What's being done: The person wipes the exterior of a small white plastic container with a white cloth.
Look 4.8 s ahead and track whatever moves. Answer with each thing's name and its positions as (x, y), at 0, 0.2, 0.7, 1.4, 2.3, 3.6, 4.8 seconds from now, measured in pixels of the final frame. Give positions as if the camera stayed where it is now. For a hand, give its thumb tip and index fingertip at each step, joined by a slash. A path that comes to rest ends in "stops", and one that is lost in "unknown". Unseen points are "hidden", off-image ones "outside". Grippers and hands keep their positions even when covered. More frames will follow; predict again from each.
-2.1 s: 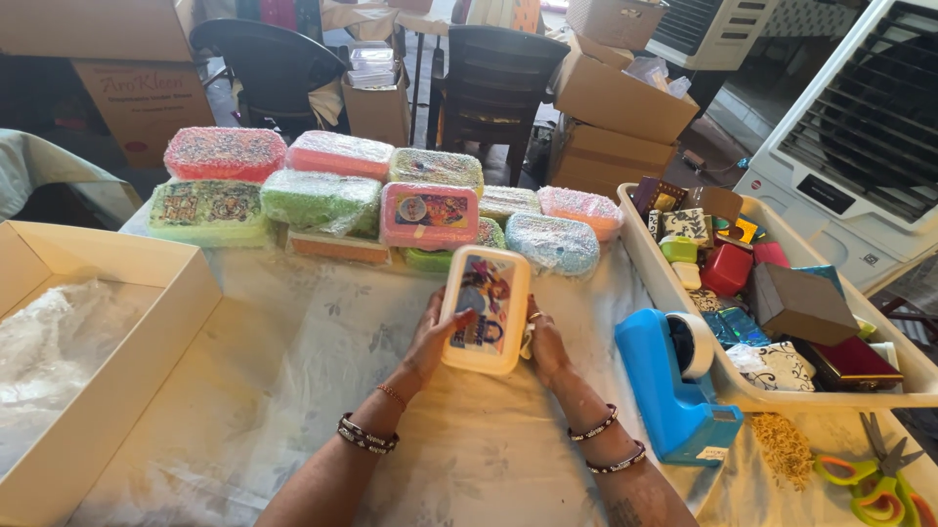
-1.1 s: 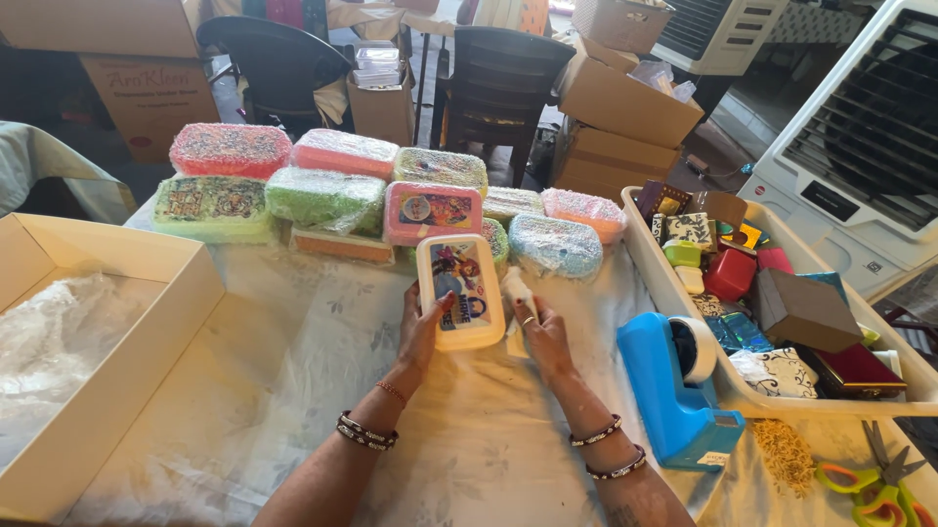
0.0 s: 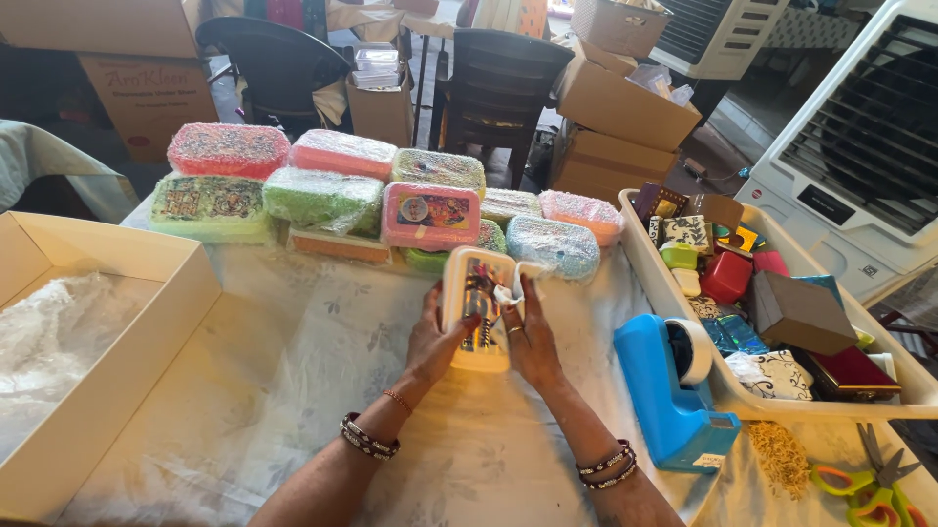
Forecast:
white plastic lunch box with cartoon lid: (479, 307) (447, 290) (452, 282) (462, 290) (524, 328) (507, 335) (519, 332)
white wiping cloth: (517, 285) (493, 312) (515, 300) (528, 296) (478, 309) (511, 285) (556, 269)
left hand: (478, 317)/(443, 280) (447, 297)/(409, 273) (450, 298)/(417, 267) (430, 286)/(408, 267) (500, 367)/(487, 313) (512, 359)/(481, 297) (509, 360)/(481, 296)
right hand: (508, 305)/(527, 274) (489, 318)/(492, 291) (508, 309)/(510, 289) (518, 305)/(520, 281) (475, 346)/(473, 306) (504, 316)/(497, 288) (555, 290)/(551, 274)

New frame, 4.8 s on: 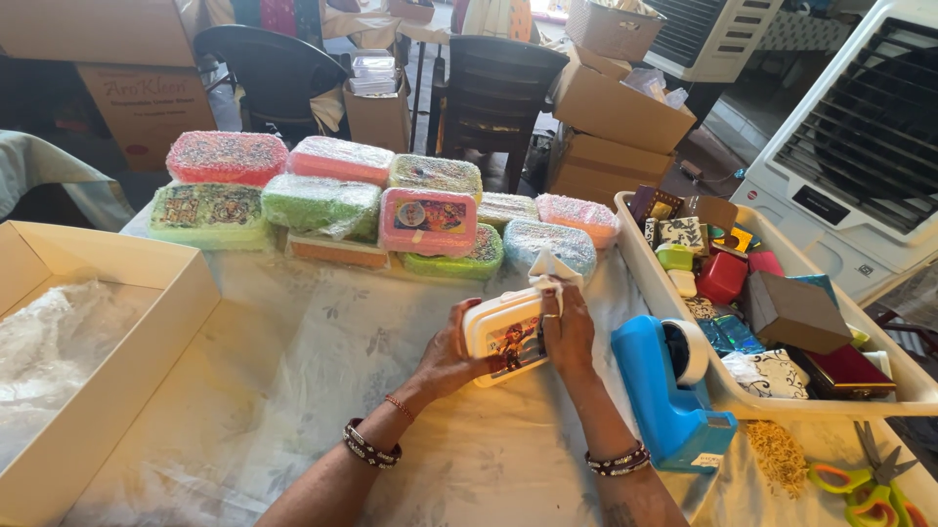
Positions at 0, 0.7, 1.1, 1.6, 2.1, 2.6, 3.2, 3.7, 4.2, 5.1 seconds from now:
white wiping cloth: (551, 272) (539, 280) (521, 284) (521, 285) (518, 284) (532, 284) (493, 296) (536, 281) (500, 291) (490, 297)
right hand: (551, 293)/(546, 277) (539, 300)/(533, 283) (515, 315)/(510, 289) (514, 312)/(509, 288) (512, 320)/(510, 288) (527, 309)/(522, 288) (494, 333)/(488, 303) (534, 306)/(529, 283) (499, 326)/(494, 297) (494, 334)/(488, 303)

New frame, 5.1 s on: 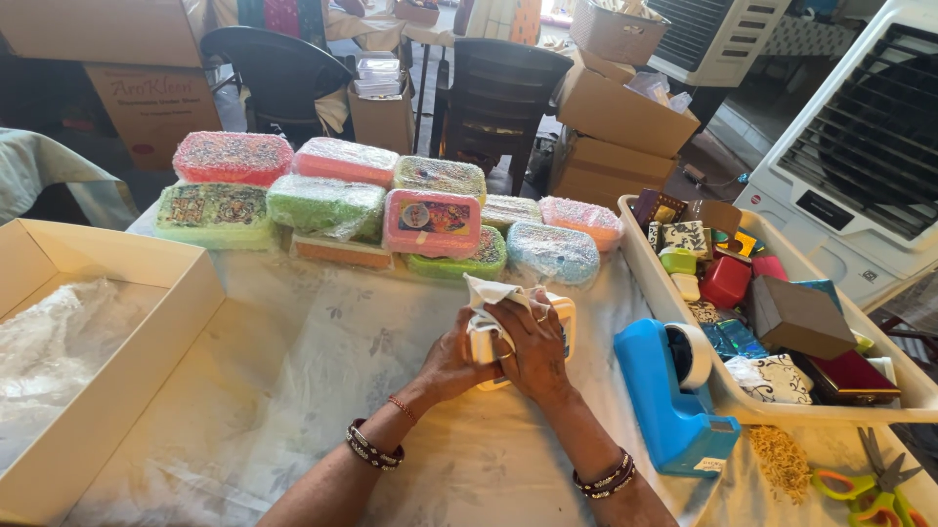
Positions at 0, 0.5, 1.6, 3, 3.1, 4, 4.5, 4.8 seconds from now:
white wiping cloth: (492, 299) (554, 279) (506, 290) (513, 289) (530, 285) (528, 285) (497, 297) (512, 289)
right hand: (496, 335)/(490, 304) (550, 302)/(548, 285) (509, 328)/(504, 299) (509, 322)/(505, 295) (527, 312)/(521, 290) (525, 312)/(522, 291) (496, 336)/(495, 303) (507, 319)/(505, 293)

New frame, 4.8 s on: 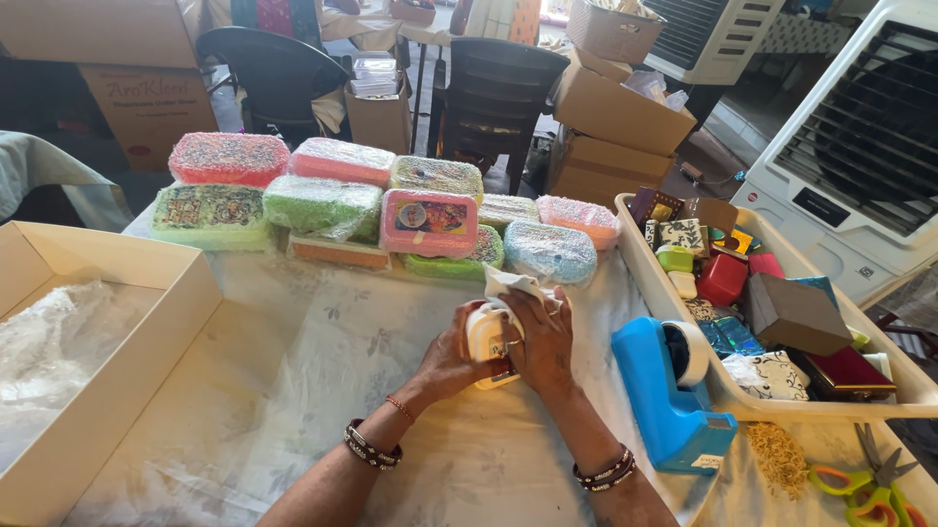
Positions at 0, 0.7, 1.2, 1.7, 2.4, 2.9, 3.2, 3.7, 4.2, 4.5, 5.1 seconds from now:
white wiping cloth: (510, 288) (504, 293) (537, 282) (530, 283) (502, 291) (539, 283) (503, 292) (539, 282) (521, 285) (548, 280) (530, 284)
right hand: (505, 319)/(502, 292) (503, 327)/(503, 296) (533, 307)/(530, 288) (528, 311)/(525, 291) (501, 326)/(499, 298) (537, 308)/(533, 286) (502, 327)/(500, 298) (537, 307)/(535, 289) (517, 314)/(516, 292) (543, 303)/(545, 291) (525, 311)/(522, 291)

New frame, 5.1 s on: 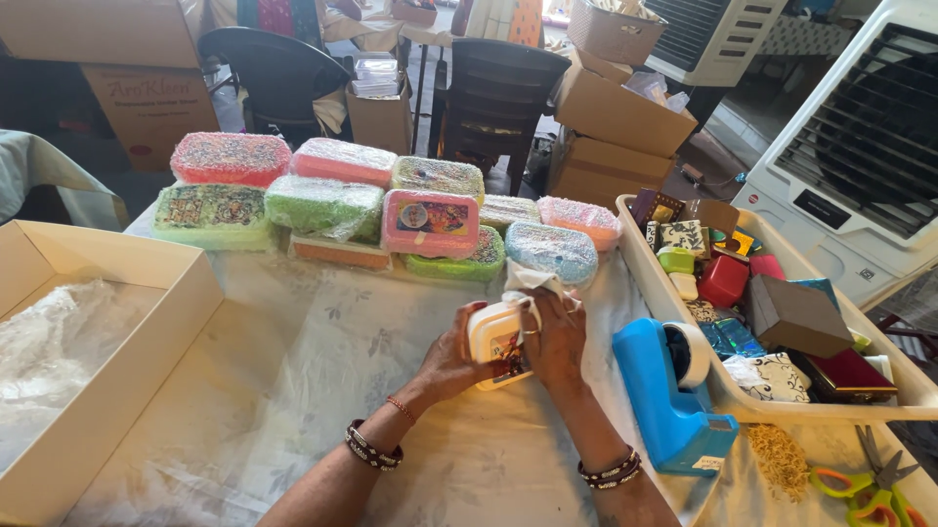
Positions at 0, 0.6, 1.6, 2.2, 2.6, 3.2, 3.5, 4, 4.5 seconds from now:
white plastic lunch box with cartoon lid: (511, 340) (511, 340) (518, 340) (515, 341) (520, 339) (519, 339) (514, 335) (506, 327) (495, 329)
white wiping cloth: (531, 284) (507, 290) (548, 280) (538, 284) (490, 301) (559, 282) (568, 284) (471, 310) (541, 282)
left hand: (510, 367)/(483, 303) (511, 368)/(482, 302) (510, 369)/(484, 304) (512, 370)/(485, 305) (510, 371)/(482, 314) (509, 367)/(482, 304) (501, 358)/(476, 304) (481, 345)/(459, 299) (487, 340)/(467, 300)
right hand: (526, 311)/(523, 292) (504, 325)/(502, 298) (544, 302)/(540, 283) (539, 306)/(537, 286) (497, 333)/(493, 302) (566, 290)/(560, 288) (569, 291)/(547, 302) (468, 349)/(465, 308) (525, 303)/(534, 273)

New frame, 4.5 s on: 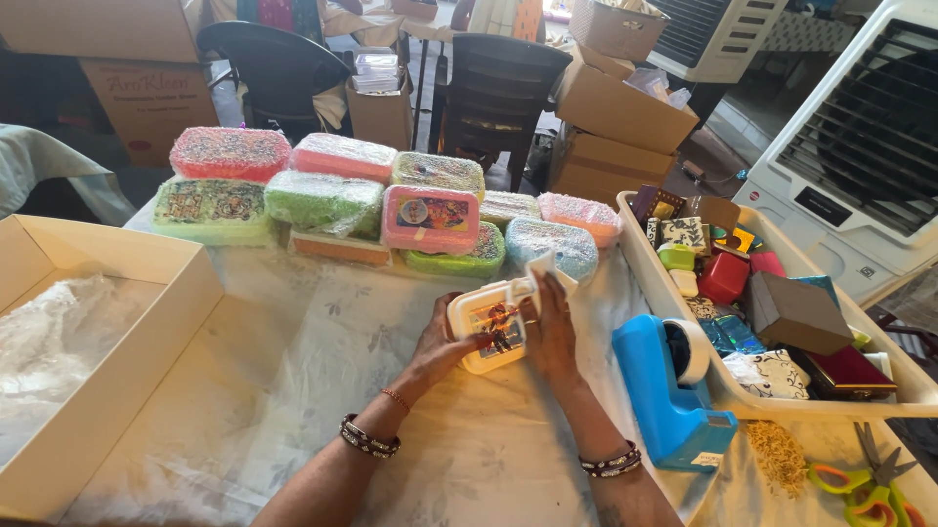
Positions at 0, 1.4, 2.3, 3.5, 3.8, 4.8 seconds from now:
white plastic lunch box with cartoon lid: (495, 325) (515, 328) (495, 311) (482, 326) (473, 331) (475, 322)
white wiping cloth: (542, 278) (574, 288) (582, 283) (591, 306) stops
left hand: (488, 337)/(468, 296) (492, 335)/(489, 311) (457, 304)/(461, 291) (435, 289)/(440, 288) (444, 296)/(438, 294) (494, 349)/(487, 332)
right hand: (526, 299)/(535, 270) (583, 288)/(562, 284) (569, 292)/(584, 281) (527, 299)/(525, 289) (479, 329)/(492, 300) (460, 369)/(453, 334)

